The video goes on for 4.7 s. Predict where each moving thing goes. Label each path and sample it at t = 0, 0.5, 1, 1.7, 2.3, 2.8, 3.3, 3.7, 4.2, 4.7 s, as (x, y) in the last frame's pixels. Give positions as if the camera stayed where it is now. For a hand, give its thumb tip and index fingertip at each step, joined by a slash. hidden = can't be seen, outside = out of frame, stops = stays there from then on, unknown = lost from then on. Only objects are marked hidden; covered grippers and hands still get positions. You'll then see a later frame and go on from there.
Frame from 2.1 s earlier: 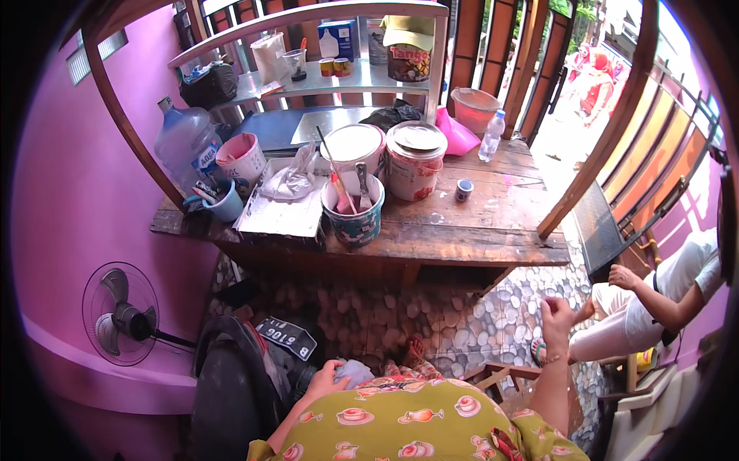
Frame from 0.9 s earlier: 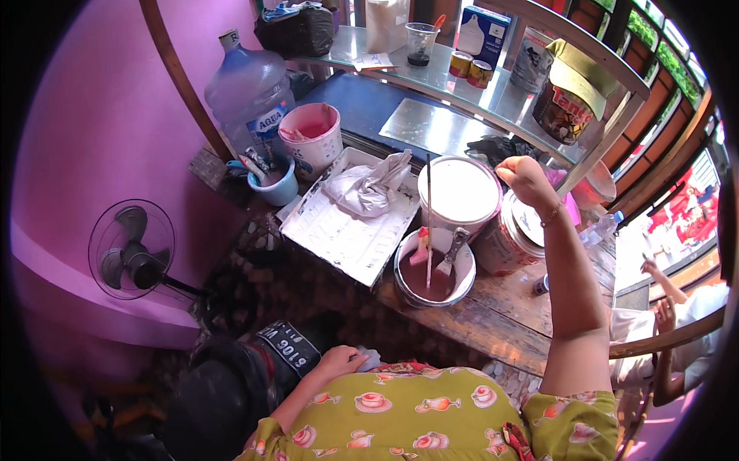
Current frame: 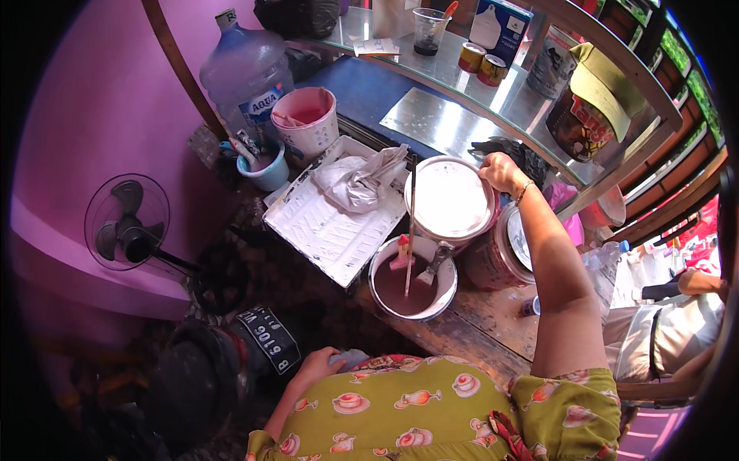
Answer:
white round bucket lid: (449, 198) (501, 189) (543, 297) (454, 327) stops
white bucket with pink interior: (451, 219) (451, 219) (451, 219) (451, 219) (453, 205) (457, 197) (468, 164) (515, 181) (537, 325) (568, 372)
grey cloth rag: (345, 356) (349, 357) (348, 351) (348, 350) (346, 358) (345, 359) (351, 361) (345, 359) (355, 355) (404, 372)
right hand: (485, 172)/(486, 173) (545, 184)/(539, 185) (585, 263)/(581, 262) (517, 246)/(517, 246) (487, 188)/(494, 189) (501, 181)/(505, 186) (513, 157)/(518, 167) (589, 187)/(580, 190) (605, 310)/(599, 319) (615, 372)/(611, 379)

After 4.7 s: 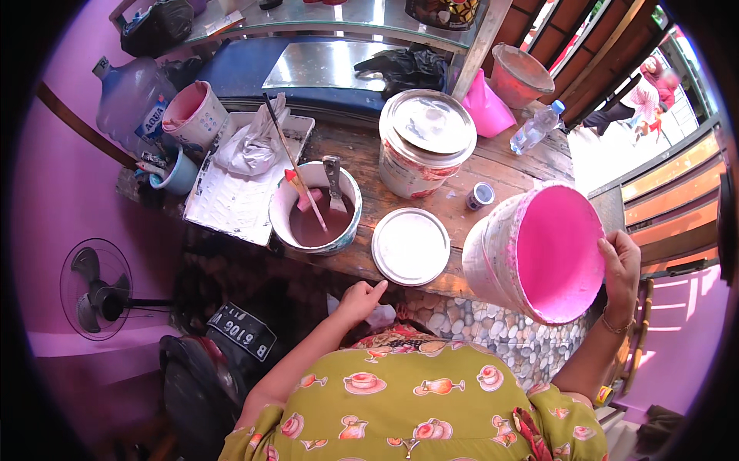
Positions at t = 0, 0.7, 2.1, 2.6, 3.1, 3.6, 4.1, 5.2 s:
white round bucket lid: (411, 247) (411, 247) (411, 247) (411, 247) (411, 247) (411, 247) (394, 242) (428, 116)
white bucket with pink interior: (539, 252) (494, 260) (494, 251) stops
grey cloth rag: (372, 313) (386, 308) (261, 306) (291, 306) (293, 300) (290, 290) (302, 222) (327, 232)
teal bucket with painting tools: (315, 209) (315, 209) (315, 209) (333, 207) (349, 141) (341, 120) stops
left hand: (384, 285)/(373, 296) (381, 275)/(373, 290) (293, 352)/(250, 296) (286, 321)/(284, 302) (286, 315)/(284, 295) (286, 298)/(282, 277) (307, 235)/(284, 204) (336, 280)/(323, 233)
right hand: (603, 239)/(602, 250) (543, 251)/(543, 258) (295, 345)/(297, 331) (318, 274)/(321, 252) (341, 186)/(353, 184) (346, 226)/(360, 215) (393, 287)/(393, 283) (414, 159)/(417, 143)

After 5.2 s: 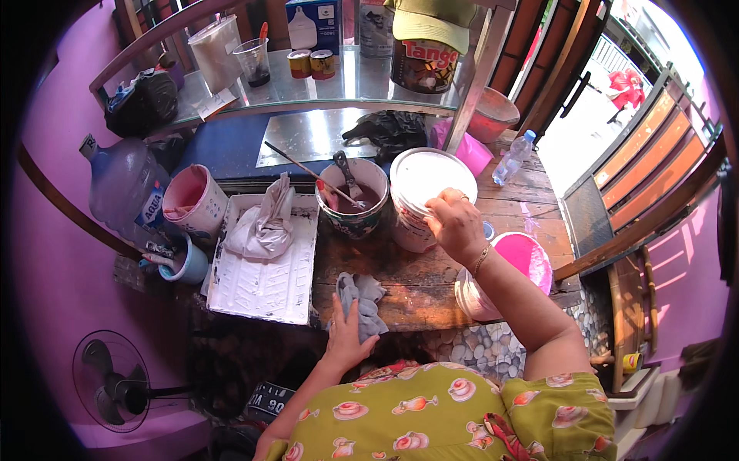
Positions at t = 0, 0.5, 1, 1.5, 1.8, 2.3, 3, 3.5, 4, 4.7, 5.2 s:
white bucket with pink interior: (508, 274) (508, 274) (467, 281) (432, 275) stops
plastic bag of pink paint: (465, 149) (465, 149) (465, 149) (465, 149) (451, 152) (451, 158) (453, 156) (462, 150) stops
left hand: (376, 339)/(354, 301) (365, 332)/(341, 299) (357, 326)/(334, 297) (342, 334)/(319, 316) (346, 368)/(320, 360) (370, 409)/(344, 409) (378, 384)/(355, 381) (380, 384)/(358, 381) (384, 375)/(362, 371) unknown
right hand: (431, 220)/(431, 207) (575, 232)/(568, 230) (522, 258)/(492, 268) (478, 204)/(477, 212) (457, 139)/(461, 133) (443, 129)/(443, 124) (459, 139)/(454, 124) (478, 116)/(460, 115) (469, 143)/(466, 138) (454, 133)/(448, 114) (457, 127)/(453, 124)

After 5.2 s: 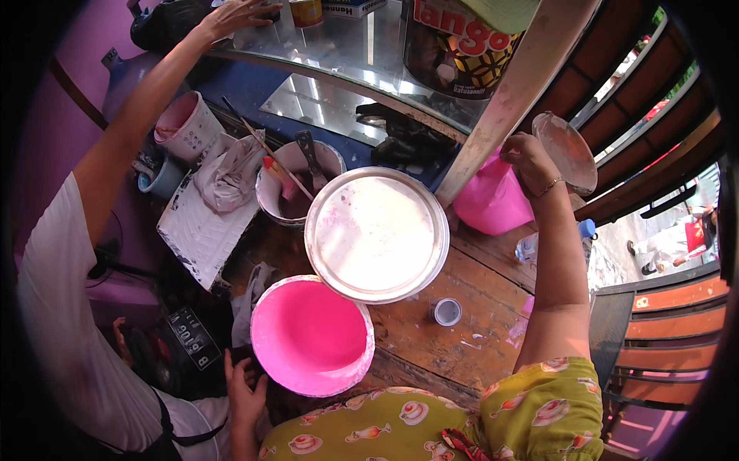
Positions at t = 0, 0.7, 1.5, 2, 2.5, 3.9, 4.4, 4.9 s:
right hand: (505, 160)/(503, 153) (496, 174)/(500, 163) (505, 191)/(521, 180) (472, 171)/(485, 170) (489, 197)/(510, 201) (466, 183)/(470, 174) (461, 191)/(464, 183) (460, 194)/(461, 191)

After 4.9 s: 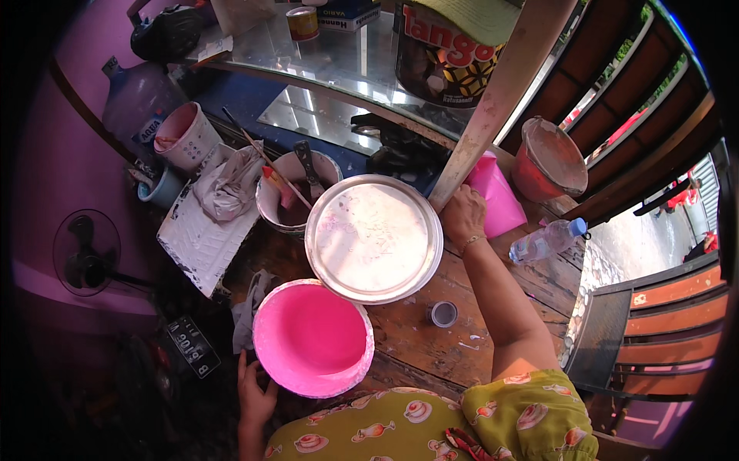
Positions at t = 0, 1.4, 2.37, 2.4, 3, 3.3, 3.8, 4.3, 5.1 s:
plastic bag of pink paint: (492, 198) (479, 222) (486, 215) (490, 216) (492, 220) stops
left hand: (276, 379)/(262, 362) (245, 370)/(230, 351) (465, 248)/(474, 227) (476, 231)/(482, 212) (474, 201)/(473, 195) (474, 198)/(471, 191) (482, 190)/(474, 187) (488, 190)/(482, 192) (498, 189)/(498, 194)
right hand: (453, 199)/(453, 197) (482, 263)/(489, 263) (488, 245)/(492, 248) (488, 245)/(492, 248) (492, 245)/(498, 248) (493, 245)/(499, 248) (495, 248)/(500, 250) (493, 259)/(500, 258) (469, 255)/(496, 240)

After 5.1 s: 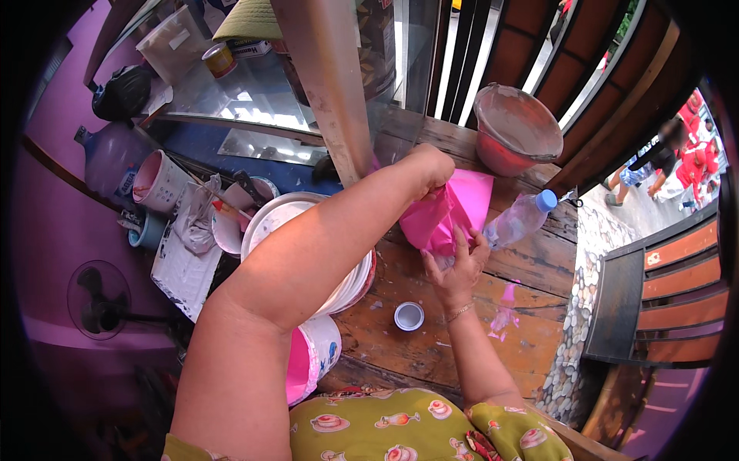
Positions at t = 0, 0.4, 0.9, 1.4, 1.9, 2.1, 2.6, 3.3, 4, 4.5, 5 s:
plastic bag of pink paint: (449, 212) (448, 212) (443, 230) (443, 241) (441, 235) (441, 233) (454, 255) (396, 460) (369, 459) outside (333, 451)
left hand: (449, 174)/(448, 179) (446, 179)/(444, 183) (449, 192)/(451, 198) (448, 187)/(454, 194) (452, 180)/(453, 184) (452, 169)/(454, 173) (482, 155)/(486, 157) (361, 451)/outside outside/(311, 406) outside/(329, 402) outside/(368, 427)
right hand: (431, 250)/(458, 229) (448, 242)/(453, 239) (488, 239)/(483, 248) (453, 238)/(474, 214) (469, 225)/(467, 224) (475, 213)/(473, 221) (517, 216)/(506, 223) (544, 441)/(524, 422) outside outside (310, 432)/(322, 436)

